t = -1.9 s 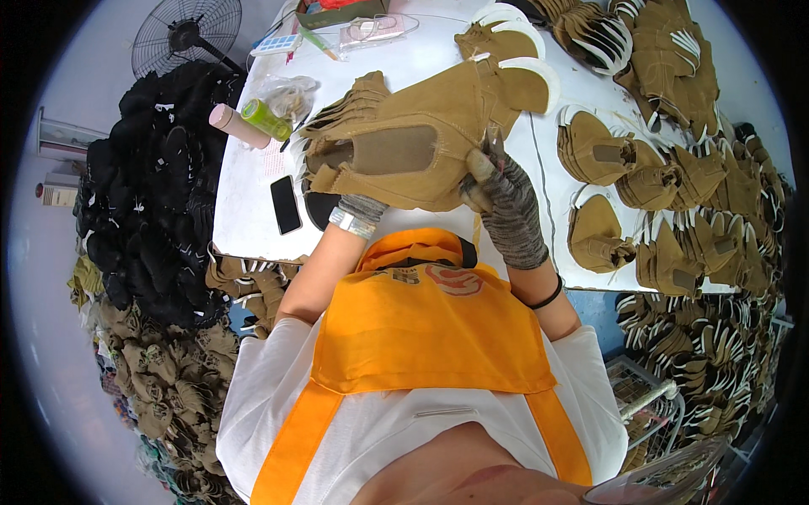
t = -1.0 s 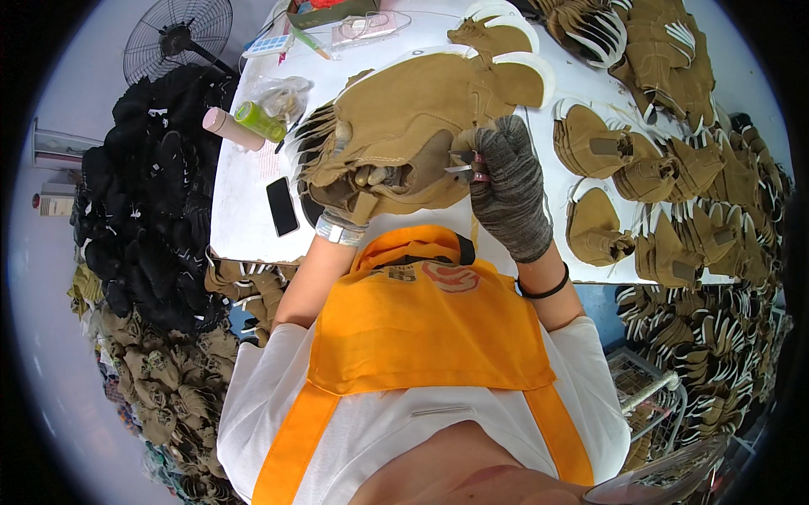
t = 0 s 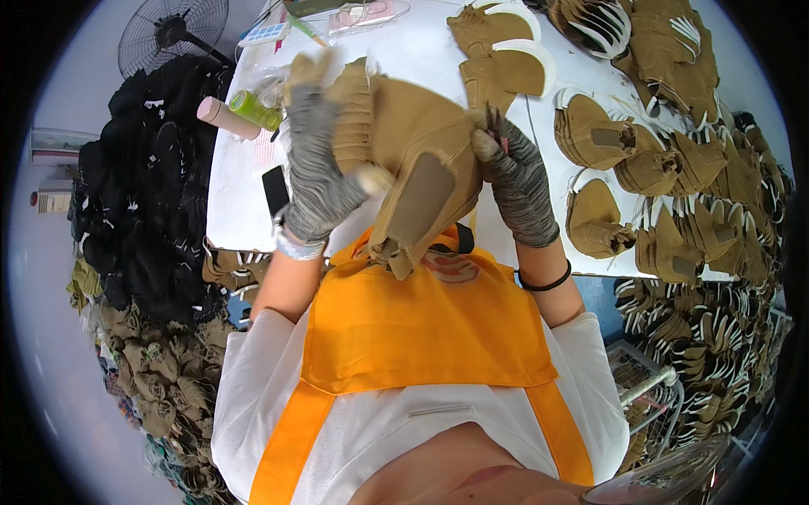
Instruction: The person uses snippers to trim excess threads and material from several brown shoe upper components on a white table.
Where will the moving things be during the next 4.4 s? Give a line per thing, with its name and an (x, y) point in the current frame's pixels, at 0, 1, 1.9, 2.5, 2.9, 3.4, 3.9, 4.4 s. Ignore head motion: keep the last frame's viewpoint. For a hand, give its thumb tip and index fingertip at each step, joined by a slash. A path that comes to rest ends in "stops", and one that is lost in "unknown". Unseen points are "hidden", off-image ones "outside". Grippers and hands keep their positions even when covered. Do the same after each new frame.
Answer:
pink-handled thread snippers: (496, 130) (457, 224) (450, 211) (433, 211) (434, 212) (449, 215) (430, 214) (439, 204)
brown shoe upper: (423, 164) (402, 268) (398, 252) stops
left hand: (405, 181)/(363, 77) (416, 275)/(410, 237) (426, 234)/(407, 213) (428, 236)/(398, 214) (428, 236)/(406, 210) (432, 240)/(420, 208) (430, 243)/(420, 210) (428, 242)/(409, 215)
right hand: (480, 135)/(465, 122) (433, 234)/(431, 205) (449, 230)/(453, 200) (442, 222)/(442, 198) (445, 220)/(442, 198) (448, 216)/(447, 200) (449, 223)/(444, 204) (437, 204)/(427, 182)

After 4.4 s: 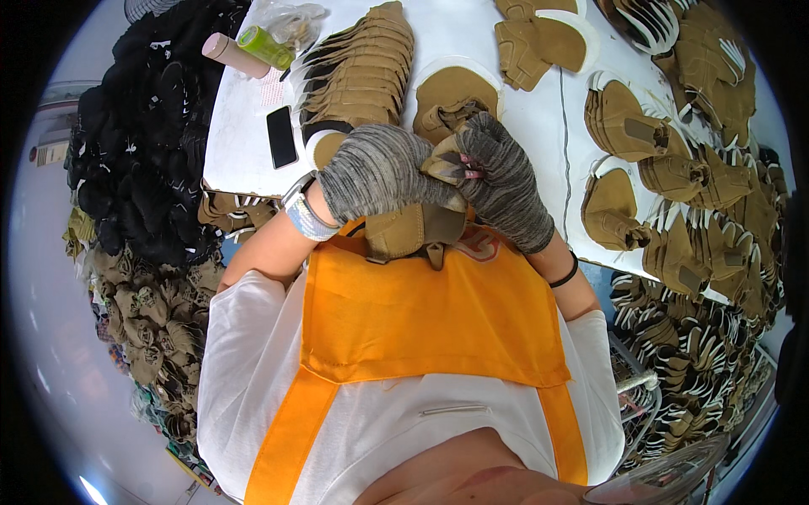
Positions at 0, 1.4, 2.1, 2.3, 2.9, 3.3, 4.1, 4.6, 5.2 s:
pink-handled thread snippers: (464, 165) (483, 173) (453, 184) (450, 183) (464, 174) (494, 151) (540, 117) (549, 76) (508, 119)
brown shoe upper: (415, 217) (415, 218) (407, 220) (408, 219) (410, 220) (420, 218) (426, 90) (476, 55) (462, 108)
left hand: (446, 205)/(427, 172) (430, 211)/(427, 179) (437, 205)/(436, 174) (436, 205)/(434, 175) (439, 205)/(435, 181) (439, 206)/(439, 163) (374, 115)/(410, 94) (407, 53)/(416, 52) (415, 107)/(412, 114)
right hand: (462, 165)/(454, 140) (480, 178)/(482, 160) (468, 197)/(465, 165) (469, 191)/(465, 163) (468, 186)/(474, 165) (475, 148)/(479, 130) (532, 122)/(499, 105) (542, 78)/(529, 83) (497, 119)/(500, 121)

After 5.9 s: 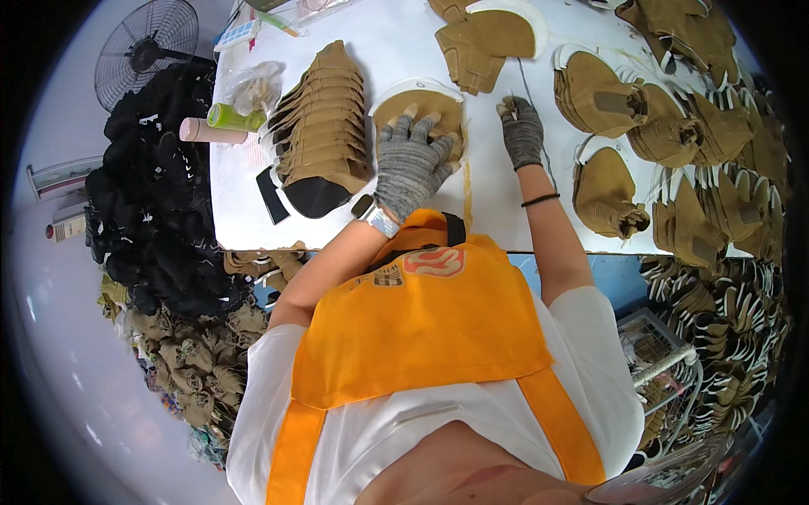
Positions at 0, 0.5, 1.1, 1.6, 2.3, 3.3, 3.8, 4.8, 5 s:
pink-handled thread snippers: (509, 101) hidden hidden hidden (577, 214) (555, 216) (655, 215) (637, 211) (639, 222)
brown shoe upper: (487, 44) (492, 32) (687, 195) (657, 325) (651, 376) (665, 401) (600, 261) (641, 375) (646, 352)
left hand: (454, 166)/(451, 140) (457, 151)/(442, 130) (437, 129)/(471, 121) (497, 155)/(526, 134) (495, 169)/(491, 114) (521, 215)/(526, 158) (492, 151)/(504, 122) (534, 217)/(531, 155) (512, 186)/(518, 137)
right hand: (501, 111)/(506, 102) (483, 94)/(482, 80) (518, 170)/(522, 159) (558, 207)/(574, 189) (574, 204)/(581, 188) (552, 206)/(563, 184) (622, 194)/(635, 181) (594, 196)/(625, 156) (589, 207)/(630, 171)

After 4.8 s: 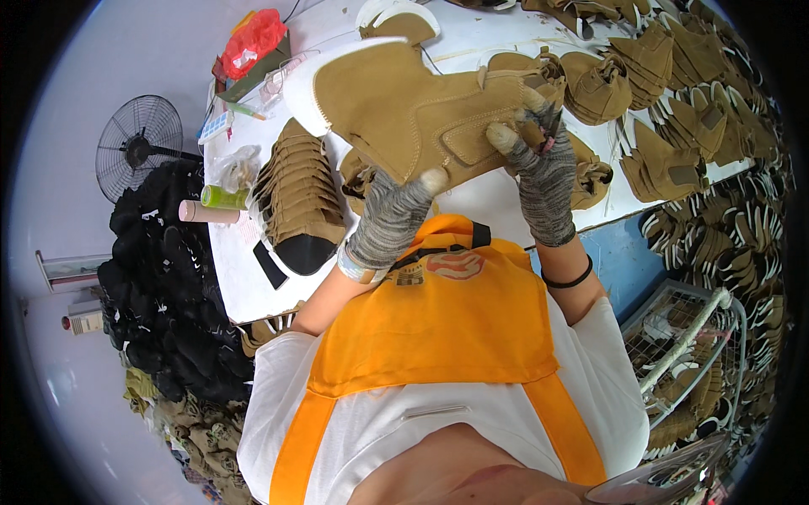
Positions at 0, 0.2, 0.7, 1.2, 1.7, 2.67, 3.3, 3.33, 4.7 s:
pink-handled thread snippers: (549, 133) (550, 137) (577, 119) (516, 145) (517, 136) (410, 85) (429, 147) (429, 147) (392, 167)
brown shoe upper: (417, 116) (417, 105) (382, 137) (402, 128) (412, 122) (321, 110) (378, 165) (378, 165) (367, 170)
left hand: (441, 170)/(435, 132) (413, 153)/(419, 123) (383, 139)/(373, 105) (415, 172)/(411, 139) (416, 175)/(416, 145) (319, 158)/(306, 136) (347, 188)/(355, 185) (349, 188)/(355, 186) (352, 186)/(349, 168)
right hand: (495, 136)/(515, 96) (491, 145)/(518, 100) (543, 124)/(529, 112) (477, 154)/(475, 135) (481, 147)/(482, 134) (392, 76)/(384, 82) (413, 149)/(416, 159) (413, 149)/(415, 158) (373, 173)/(378, 157)

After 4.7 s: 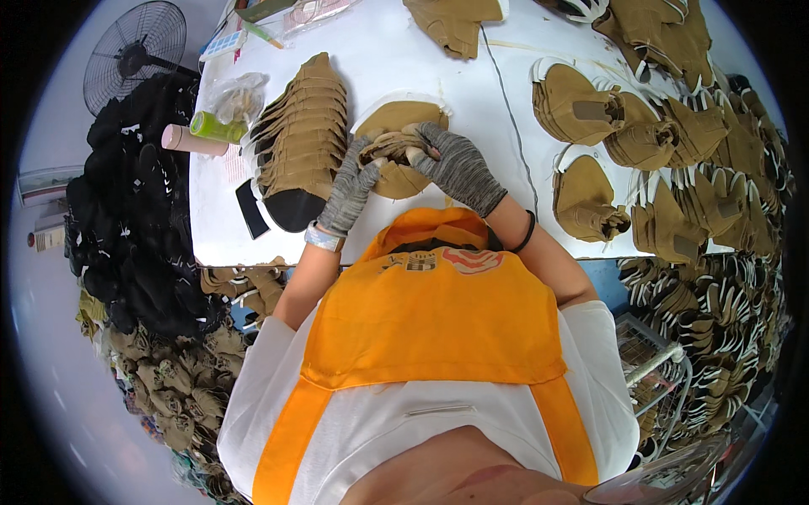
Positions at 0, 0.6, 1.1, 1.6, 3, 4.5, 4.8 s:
brown shoe upper: (401, 145) (401, 143) (401, 131) (394, 128) hidden (471, 253) (471, 253)
brown shoe upper: (453, 20) (453, 20) (453, 20) (452, 10) (499, 186) (385, 74) (417, 89)
left hand: (381, 159)/(378, 135) (385, 157)/(385, 140) (377, 138)/(384, 127) (381, 147)/(385, 131) (425, 139)/(473, 130) (271, 157)/(322, 87) (314, 146)/(354, 87)
right hand: (409, 152)/(415, 133) (417, 155)/(420, 133) (433, 118)/(433, 109) (471, 58)/(477, 51) (596, 163)/(593, 135) (511, 217)/(511, 175) (542, 207)/(559, 177)

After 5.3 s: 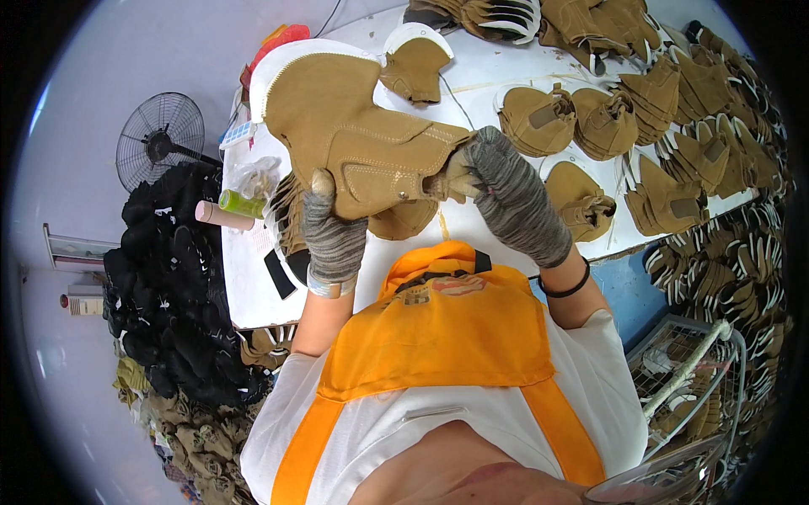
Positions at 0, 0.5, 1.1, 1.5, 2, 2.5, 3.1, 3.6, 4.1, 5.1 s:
pink-handled thread snippers: hidden (518, 179) (452, 192) (452, 193) (458, 188) (515, 182) (520, 177) (535, 151) (482, 151) (490, 171)
brown shoe upper: (354, 133) (347, 132) (361, 137) (360, 138) (364, 139) (360, 139) (359, 141) (363, 151) (377, 151) (394, 162)
left hand: (311, 177)/(333, 146) (308, 177)/(319, 143) (318, 181)/(330, 147) (322, 177)/(332, 146) (326, 177)/(342, 145) (327, 178)/(344, 146) (332, 203)/(341, 155) (303, 177)/(338, 142) (331, 173)/(378, 143) (338, 160)/(383, 135)
right hand: (468, 185)/(456, 159) (528, 146)/(500, 152) (468, 199)/(474, 180) (476, 197)/(475, 177) (475, 194)/(478, 175) (472, 188)/(473, 174) (476, 177)/(476, 159) (514, 144)/(486, 147) (456, 155)/(453, 131) (462, 182)/(452, 159)

